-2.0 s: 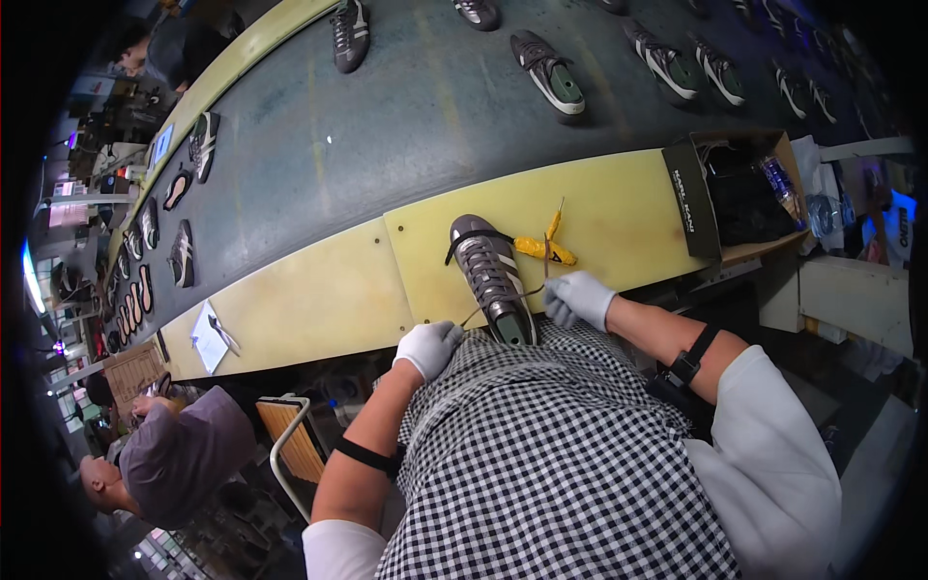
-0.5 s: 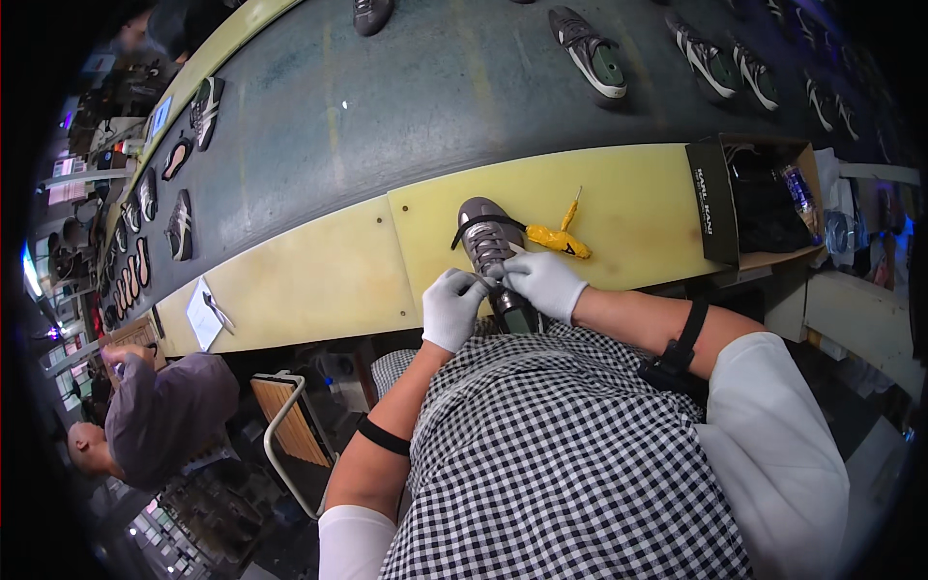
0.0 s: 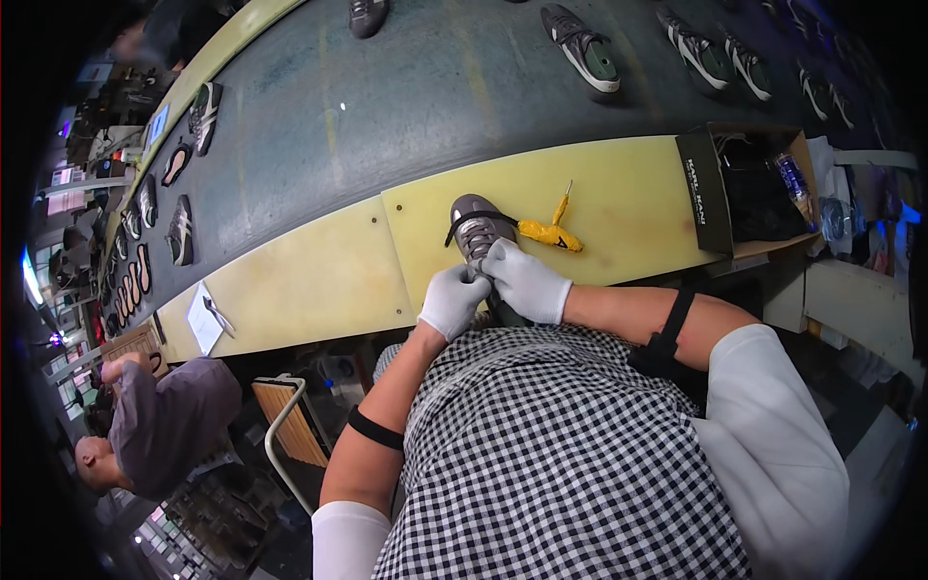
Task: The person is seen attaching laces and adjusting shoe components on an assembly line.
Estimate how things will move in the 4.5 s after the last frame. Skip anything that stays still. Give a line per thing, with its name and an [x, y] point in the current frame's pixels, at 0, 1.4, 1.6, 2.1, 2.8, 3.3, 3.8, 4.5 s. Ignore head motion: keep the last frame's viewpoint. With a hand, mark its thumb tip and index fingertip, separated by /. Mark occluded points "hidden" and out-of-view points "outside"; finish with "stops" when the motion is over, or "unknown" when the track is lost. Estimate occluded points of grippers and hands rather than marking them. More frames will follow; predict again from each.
gray sneaker with white stripes: [484, 255] [542, 136] [520, 67] stops
gray sneaker with white stripes: [180, 229] [180, 229] [180, 229] [180, 229] [184, 217] [197, 220] [507, 290] [483, 252]
black strap: [477, 215] [477, 215] [477, 215] [477, 215] [477, 215] [477, 215] [467, 232] [472, 220]
left hand: [487, 280]/[484, 288] [394, 313]/[392, 304] [369, 362]/[369, 353] [262, 298]/[266, 290] [208, 217]/[203, 217] [271, 254]/[243, 229] [463, 248]/[448, 209] [495, 278]/[495, 246]
right hand: [495, 279]/[485, 272] [553, 181]/[545, 160] [479, 198]/[476, 195] [446, 263]/[453, 261] [409, 291]/[426, 284] [283, 261]/[277, 200] [547, 350]/[556, 293] [507, 323]/[528, 265]

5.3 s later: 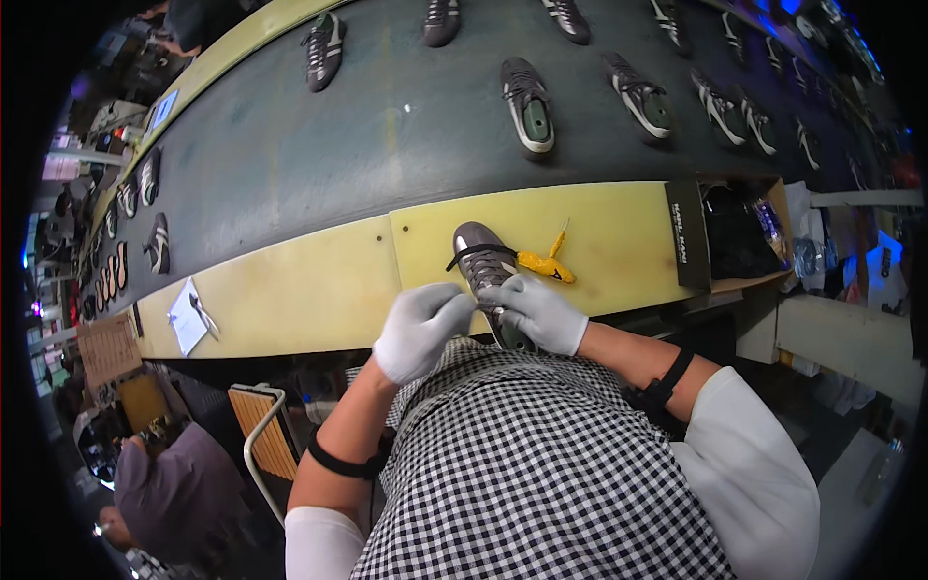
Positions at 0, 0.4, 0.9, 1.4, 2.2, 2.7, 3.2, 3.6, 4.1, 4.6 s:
left hand: [465, 298]/[462, 326] [496, 311]/[494, 302] [493, 327]/[496, 347] [487, 295]/[482, 290] [486, 292]/[492, 276] [452, 340]/[444, 331] [468, 314]/[471, 304] [462, 323]/[466, 324] [472, 292]/[459, 295] [485, 305]/[483, 313]
right hand: [505, 314]/[492, 293] [514, 274]/[505, 275] [510, 288]/[501, 300] [477, 310]/[477, 299] [491, 281]/[486, 287] [544, 289]/[542, 309] [518, 302]/[511, 297] [515, 289]/[514, 296] [494, 298]/[479, 301] [490, 301]/[481, 297]

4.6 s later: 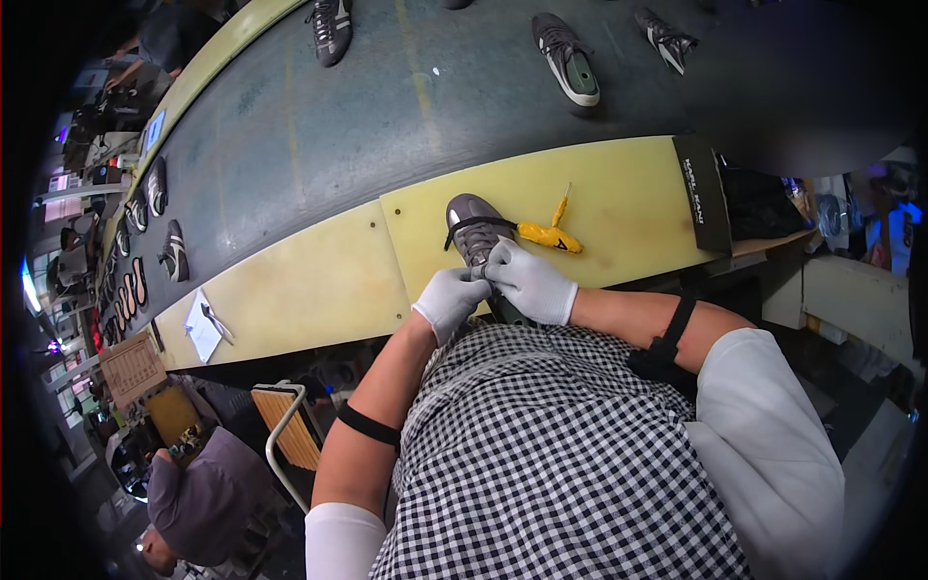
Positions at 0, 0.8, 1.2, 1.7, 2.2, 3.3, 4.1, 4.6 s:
gray sneaker with white stripes: [486, 252] [507, 262] [545, 303] [487, 81] stops
gray sneaker with white stripes: [174, 251] [174, 251] [174, 251] [174, 251] [174, 251] [186, 240] [391, 207] [551, 308]
black strap: [477, 220] [477, 220] [477, 220] [477, 220] [477, 220] [477, 220] [502, 225] [517, 229]
left hand: [492, 285]/[492, 293] [475, 305]/[462, 300] [400, 312]/[385, 301] outside [360, 377]/[359, 373] [201, 233]/[199, 240] [380, 260]/[363, 229] [504, 242]/[508, 207]
right hand: [497, 280]/[488, 276] [533, 323]/[543, 283] [567, 354]/[557, 312] [467, 139]/[470, 124] [477, 267]/[478, 259] [423, 311]/[441, 307] [439, 251]/[425, 222] [568, 368]/[584, 320]

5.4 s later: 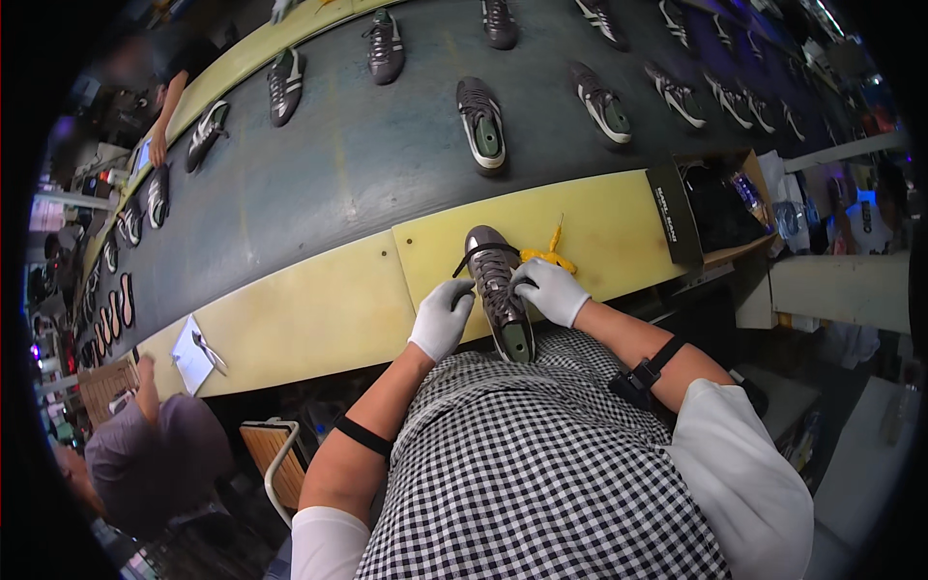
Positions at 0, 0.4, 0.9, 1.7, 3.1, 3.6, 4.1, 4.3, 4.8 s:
gray sneaker with white stripes: [499, 291] [501, 286] [506, 278] [478, 264] [495, 278] stops
left hand: [467, 297]/[468, 282] [501, 291]/[494, 299] [467, 251]/[480, 264] [475, 306]/[482, 340] [491, 304]/[478, 303] [478, 319]/[472, 293] [477, 321]/[467, 306] [483, 320]/[477, 318] [477, 319]/[476, 317]
right hand: [520, 289]/[516, 280] [509, 283]/[507, 277] [503, 296]/[497, 293] [507, 292]/[503, 306] [505, 269]/[497, 283] [514, 299]/[504, 286] [517, 299]/[503, 293] [518, 304]/[516, 302] [523, 308]/[522, 320]

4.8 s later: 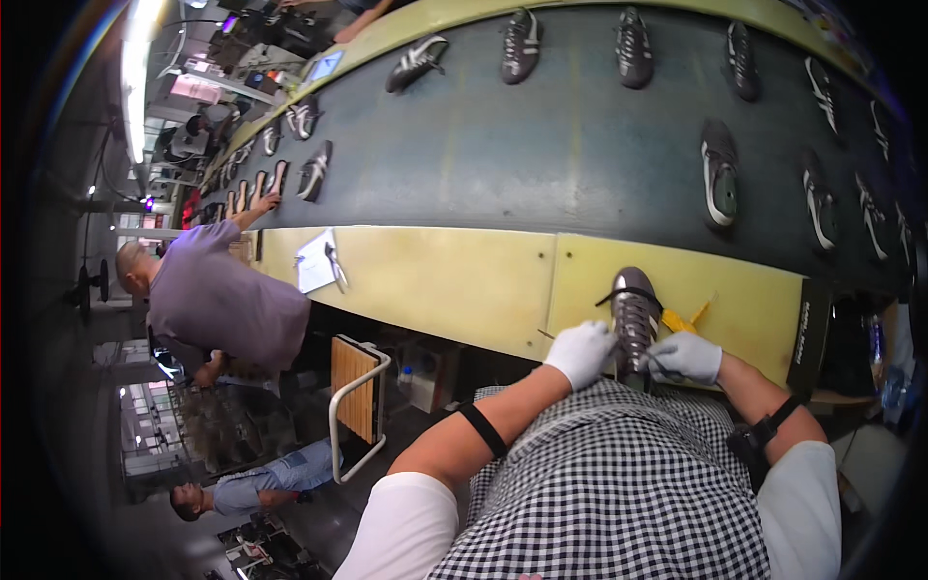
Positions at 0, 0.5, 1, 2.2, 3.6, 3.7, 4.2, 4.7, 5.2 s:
gray sneaker with white stripes: [634, 322] [621, 319] [624, 319] [698, 286] [680, 155] stops
gray sneaker with white stripes: [315, 170] [315, 170] [315, 170] [315, 170] [316, 168] [315, 170] [340, 156] [640, 321] [644, 374]
black strap: [629, 290] [629, 290] [629, 290] [629, 290] [629, 290] [629, 290] [629, 290] [629, 290] [644, 306]
left hand: [604, 350]/[603, 348] [629, 344]/[617, 343] [613, 362]/[606, 356] [545, 384]/[555, 361] [335, 180]/[330, 183] [334, 179]/[331, 182] [387, 203]/[374, 179] [581, 304]/[579, 271] [624, 313]/[641, 289]
right hand: [649, 360]/[642, 369] [632, 343]/[625, 335] [639, 350]/[635, 348] [713, 314]/[701, 296] [514, 294]/[529, 296] [511, 290]/[525, 292] [406, 230]/[419, 172] [652, 400]/[651, 356] [623, 432]/[654, 394]

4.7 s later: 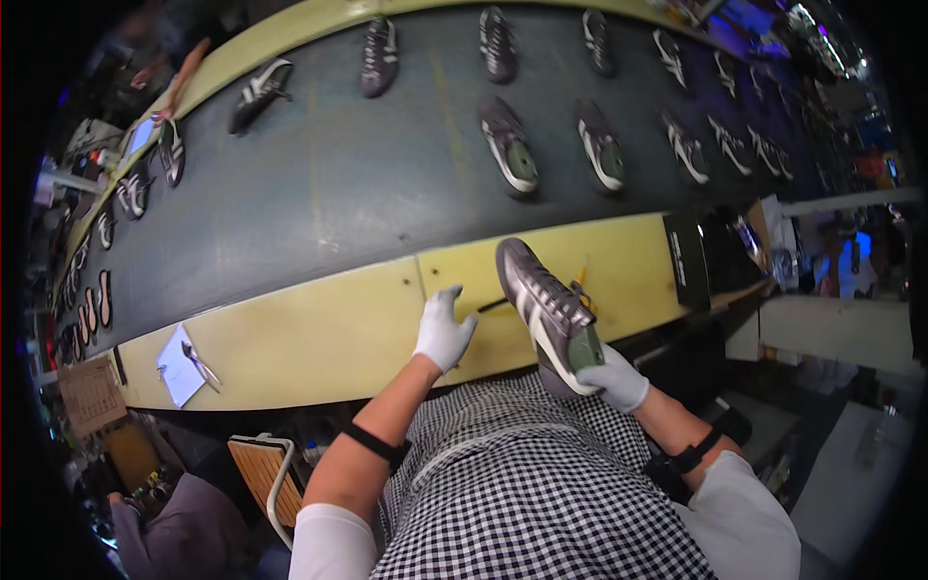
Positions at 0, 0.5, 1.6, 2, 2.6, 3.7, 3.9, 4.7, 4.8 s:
gray sneaker with white stripes: [550, 315] [564, 359] [553, 340] [576, 339] [528, 327] [516, 325] stops
yellow T-handled awl: [583, 294] [583, 294] [583, 294] [583, 294] [558, 295] [563, 359] [565, 358] [571, 370] [572, 370]
black strap: [493, 304] [532, 296] [503, 283] stops
left hand: [469, 315]/[455, 285] [512, 309]/[520, 281] [524, 339]/[515, 355] [527, 326]/[530, 332] [576, 368]/[568, 370] [573, 384]/[580, 371] stops
right hand: [580, 377]/[559, 339] [560, 414]/[570, 369] [549, 344]/[543, 325] [532, 330]/[522, 331] [568, 317]/[565, 291] [579, 361]/[561, 355] [581, 355]/[565, 352] [584, 379]/[571, 367] [582, 382]/[572, 368]

